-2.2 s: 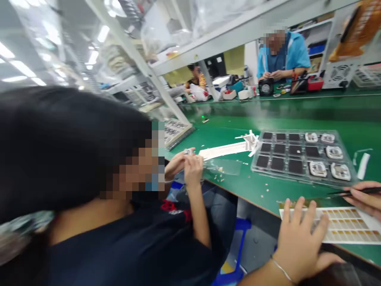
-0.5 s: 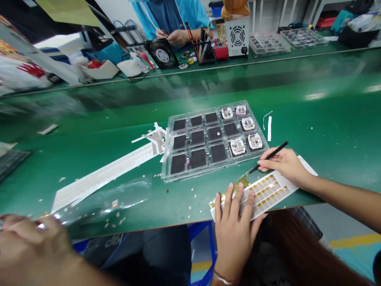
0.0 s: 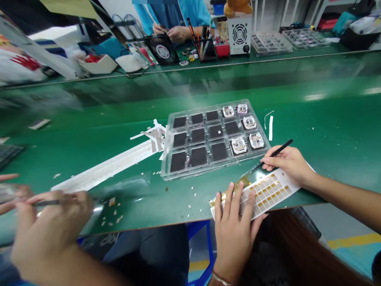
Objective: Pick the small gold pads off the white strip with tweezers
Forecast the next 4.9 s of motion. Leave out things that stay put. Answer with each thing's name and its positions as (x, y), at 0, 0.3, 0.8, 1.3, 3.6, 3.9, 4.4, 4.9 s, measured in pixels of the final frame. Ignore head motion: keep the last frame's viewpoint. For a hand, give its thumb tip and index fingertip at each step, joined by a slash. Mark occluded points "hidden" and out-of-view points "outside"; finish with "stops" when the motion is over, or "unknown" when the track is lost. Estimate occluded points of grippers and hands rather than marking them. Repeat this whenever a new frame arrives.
black tweezers: (271, 156) (289, 161) (272, 168) (272, 172) (301, 167) (300, 162) (288, 163) (286, 165)
white strip with gold pads: (263, 192) (263, 191) (262, 188) (263, 192) hidden (267, 190) (271, 187) (275, 191)
right hand: (263, 160)/(267, 158) (271, 167)/(277, 164) (260, 177)/(267, 175) (260, 176)/(266, 177) (299, 166)/(301, 170) (294, 160)/(296, 163) (283, 162)/(286, 165) (279, 164)/(282, 166)

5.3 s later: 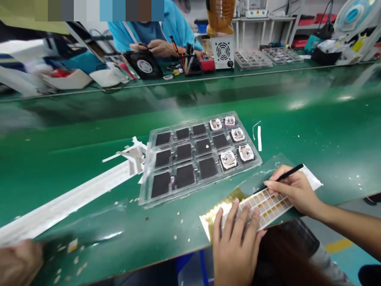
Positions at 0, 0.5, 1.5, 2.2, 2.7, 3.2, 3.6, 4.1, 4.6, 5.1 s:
black tweezers: (278, 180) (277, 181) (278, 183) (281, 178) (299, 180) (291, 172) (271, 169) (265, 167) stops
right hand: (266, 183)/(272, 183) (267, 186)/(274, 187) (266, 188)/(273, 188) (270, 182)/(277, 181) (293, 184)/(295, 183) (285, 173)/(283, 170) (259, 174)/(263, 171) (255, 172)/(258, 169) stops

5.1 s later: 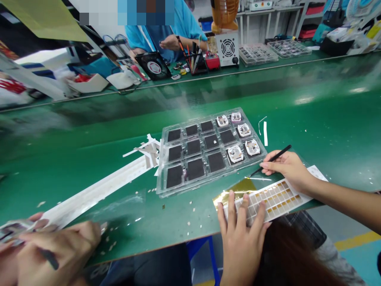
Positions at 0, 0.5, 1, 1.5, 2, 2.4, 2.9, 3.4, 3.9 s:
black tweezers: (270, 161) (290, 158) (285, 179) (284, 178) stops
white strip with gold pads: (273, 199) (267, 195) (268, 193) stops
right hand: (261, 165)/(265, 162) (278, 164)/(285, 161) (274, 184)/(279, 183) (272, 185)/(278, 183) (273, 184)/(279, 183) (276, 181)/(281, 180) (272, 183)/(278, 182) stops

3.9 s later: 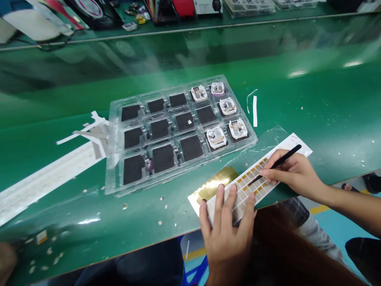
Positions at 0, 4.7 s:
white strip with gold pads: (257, 180) (252, 168)
left hand: (248, 209)/(253, 196) (203, 226)/(186, 211)
right hand: (261, 174)/(268, 171) (299, 170)/(295, 159)

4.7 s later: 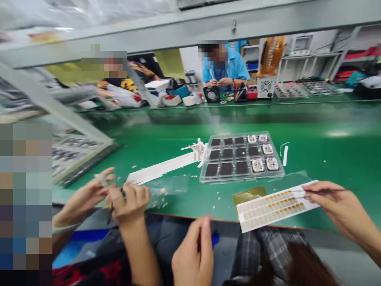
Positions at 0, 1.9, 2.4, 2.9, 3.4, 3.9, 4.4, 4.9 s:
black tweezers: hidden hidden (288, 178) (286, 179) (295, 174) (300, 191) (303, 201) (303, 202)
white strip with gold pads: (279, 207) (282, 190) (283, 201) (282, 202) (282, 203) (282, 207) (282, 212) (280, 213)

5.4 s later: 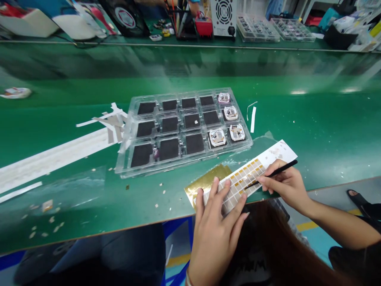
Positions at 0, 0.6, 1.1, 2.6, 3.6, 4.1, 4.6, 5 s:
black tweezers: (271, 175) (270, 175) (271, 175) (250, 151) (252, 150) (268, 150) (257, 164) (263, 170)
white strip with gold pads: (246, 179) (247, 179) (247, 178) (255, 182) (255, 181) (254, 178) stops
left hand: (241, 213)/(247, 196) (239, 215)/(247, 198) (239, 214)/(243, 194) (235, 211)/(242, 201) stops
right hand: (259, 181)/(267, 178) (258, 180)/(267, 178) (257, 181)/(266, 177) (238, 154)/(248, 150) (240, 153)/(249, 149) (253, 154)/(264, 150) (245, 168)/(254, 165) (247, 172)/(258, 170)

